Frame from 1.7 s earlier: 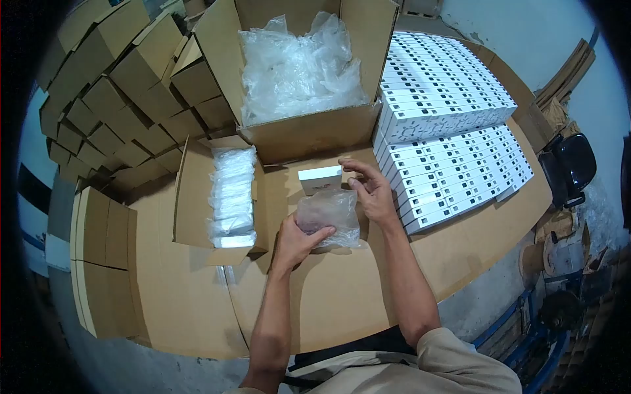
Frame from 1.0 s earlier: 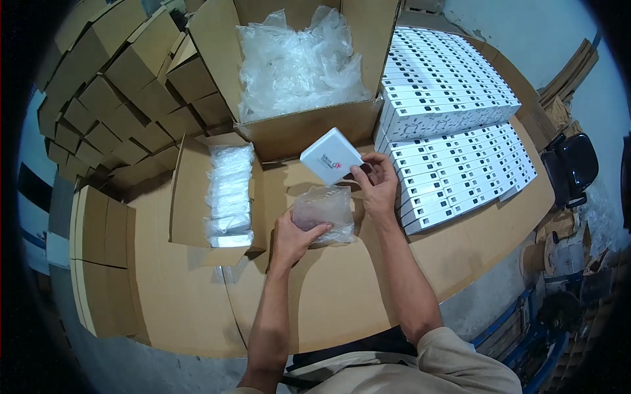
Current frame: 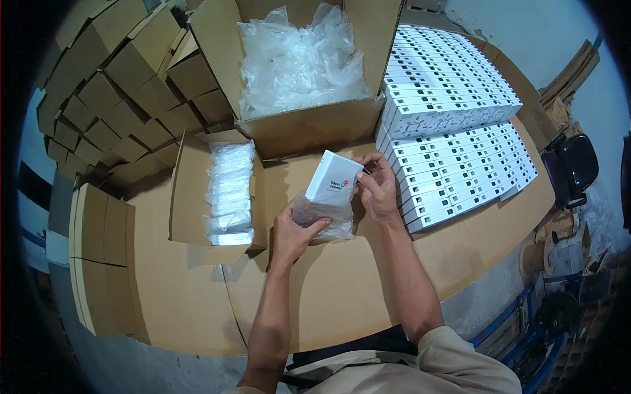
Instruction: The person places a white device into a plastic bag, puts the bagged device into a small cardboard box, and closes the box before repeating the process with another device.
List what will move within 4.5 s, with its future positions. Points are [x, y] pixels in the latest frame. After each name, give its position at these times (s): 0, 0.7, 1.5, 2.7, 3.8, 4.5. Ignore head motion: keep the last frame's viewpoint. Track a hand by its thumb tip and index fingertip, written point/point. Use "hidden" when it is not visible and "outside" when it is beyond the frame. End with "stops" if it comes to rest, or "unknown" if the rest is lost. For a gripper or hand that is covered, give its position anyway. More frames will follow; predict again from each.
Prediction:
white square device: [333, 179] [327, 187] [320, 187] [320, 200] [323, 204] [324, 204]
clear plastic bag: [325, 216] [326, 211] [323, 208] [318, 197] [319, 201] [318, 203]
left hand: [328, 221]/[315, 204] [316, 205]/[312, 197] [294, 194]/[304, 190] [283, 192]/[296, 184] [310, 198]/[300, 200] [309, 195]/[296, 190]
right hand: [356, 175]/[364, 161] [347, 176]/[352, 168] [331, 203]/[336, 164] [340, 185]/[340, 159] [336, 197]/[341, 193] [335, 207]/[328, 191]

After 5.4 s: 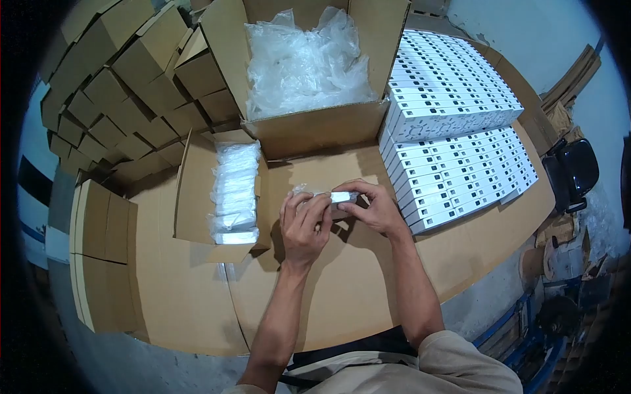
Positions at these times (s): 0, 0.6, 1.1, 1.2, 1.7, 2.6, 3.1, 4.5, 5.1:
white square device: [333, 203] [328, 204] [329, 200] [335, 193] [261, 203] [230, 226] [219, 223] [235, 227] [262, 266]
clear plastic bag: [328, 202] [326, 205] [327, 201] [332, 193] [257, 204] [223, 227] [214, 223] [233, 226] [262, 264]
small cardboard box: [228, 195] [228, 195] [228, 195] [228, 195] [228, 195] [228, 195] [228, 195] [230, 194] [294, 244]
left hand: [327, 209]/[328, 202] [320, 208]/[311, 192] [324, 220]/[295, 191] [320, 229]/[286, 200] [324, 303]/[300, 274] [324, 304]/[300, 274] [324, 304]/[300, 273] [265, 220]/[206, 231] [277, 292]/[260, 263]
right hand: [340, 207]/[337, 193] [340, 208]/[334, 189] [343, 204]/[340, 189] [348, 199]/[347, 185] [288, 219]/[290, 196] [258, 236]/[230, 223] [243, 245]/[226, 219] [349, 295]/[350, 247] [364, 311]/[384, 258]

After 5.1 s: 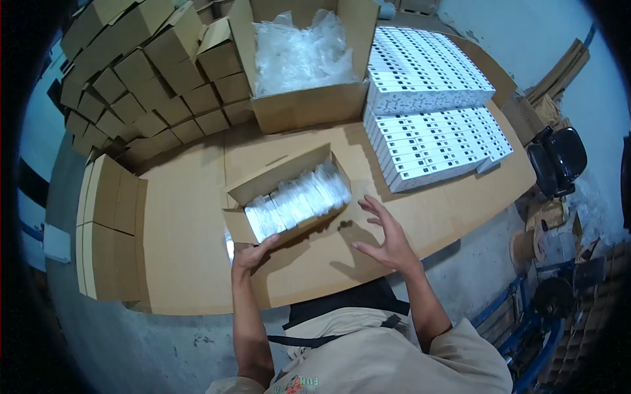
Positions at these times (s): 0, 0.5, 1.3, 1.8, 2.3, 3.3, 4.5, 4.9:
white square device: [264, 219] [276, 218] [279, 216] hidden hidden hidden hidden hidden
clear plastic bag: [264, 217] [277, 216] [279, 215] hidden hidden hidden hidden hidden
small cardboard box: [292, 201] [305, 207] [308, 209] stops
left hand: [277, 242]/[262, 217] [281, 243]/[257, 203] [292, 239]/[260, 206] [296, 239]/[269, 206] [285, 242]/[273, 222] [284, 238]/[277, 229] [306, 240]/[288, 233] [300, 243]/[279, 216]
right hand: [353, 246]/[367, 197] [337, 232]/[358, 180] [328, 222]/[354, 198] [333, 226]/[348, 224] [326, 249]/[328, 239] [358, 224]/[359, 218] [353, 229]/[354, 224] [361, 224]/[358, 215]

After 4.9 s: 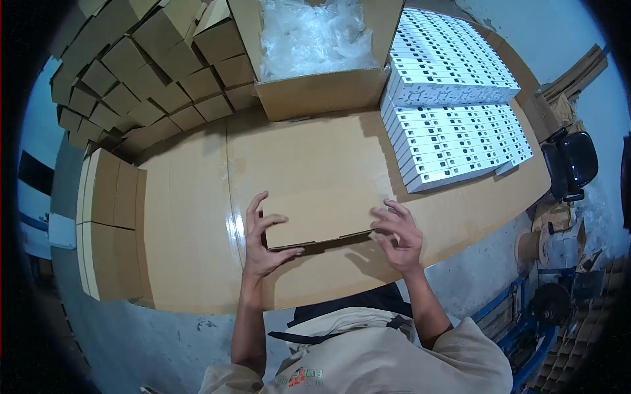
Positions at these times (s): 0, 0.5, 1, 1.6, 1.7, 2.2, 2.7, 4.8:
small cardboard box: [320, 216] [287, 193] [93, 155] [65, 180] [66, 182] [68, 183] [68, 183] [72, 180]
left hand: [308, 251]/[286, 221] [275, 235]/[241, 205] [105, 195]/[76, 196] [68, 197]/[55, 203] stops
right hand: [375, 233]/[374, 223] [407, 221]/[402, 206] [401, 221]/[399, 207] [389, 219]/[392, 206] [388, 221]/[391, 208] [390, 216]/[390, 210] [393, 218]/[394, 209] unknown

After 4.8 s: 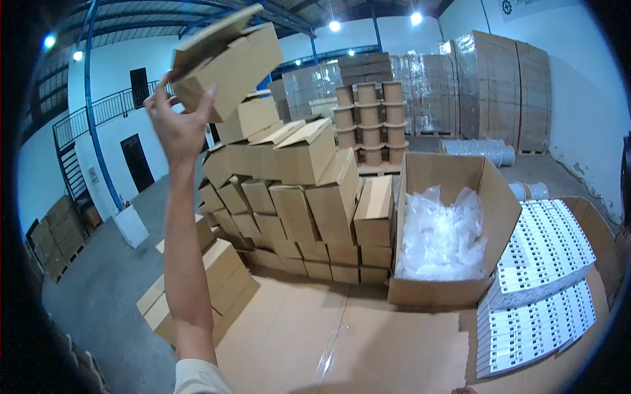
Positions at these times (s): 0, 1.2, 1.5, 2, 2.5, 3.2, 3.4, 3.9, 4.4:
small cardboard box: hidden [366, 354] [362, 352] [367, 351] [361, 352] [368, 347] [369, 344] [364, 331] [362, 324]

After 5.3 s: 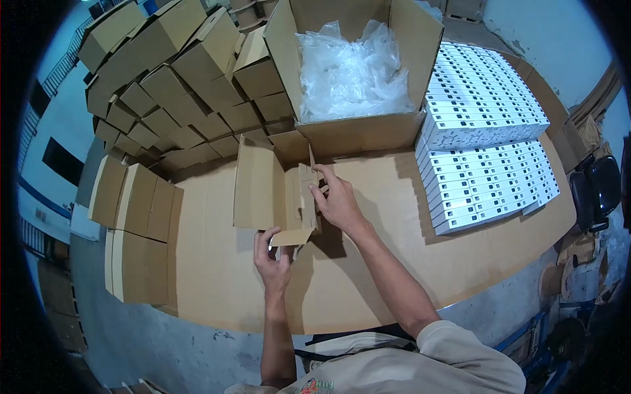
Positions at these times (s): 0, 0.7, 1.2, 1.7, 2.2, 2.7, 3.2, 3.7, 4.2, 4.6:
white square device: [530, 208] [530, 208] [530, 208] [530, 208] [537, 212] [537, 230] [496, 227] [370, 181] stops
left hand: [285, 244]/[278, 229] [360, 258]/[355, 239] [369, 195]/[365, 182] [368, 194]/[363, 181] [369, 194]/[365, 182] [368, 196]/[365, 184] [367, 199]/[366, 187] [343, 180]/[346, 183] [348, 180]/[346, 177] [357, 186]/[351, 171]
right hand: [312, 188]/[316, 169] [334, 185]/[344, 153] [506, 192]/[517, 175] [536, 219]/[546, 202] [540, 223]/[553, 211] [540, 237]/[547, 227] [497, 235]/[512, 223] [373, 185]/[384, 168] [376, 188]/[380, 171] [384, 185]/[391, 162]

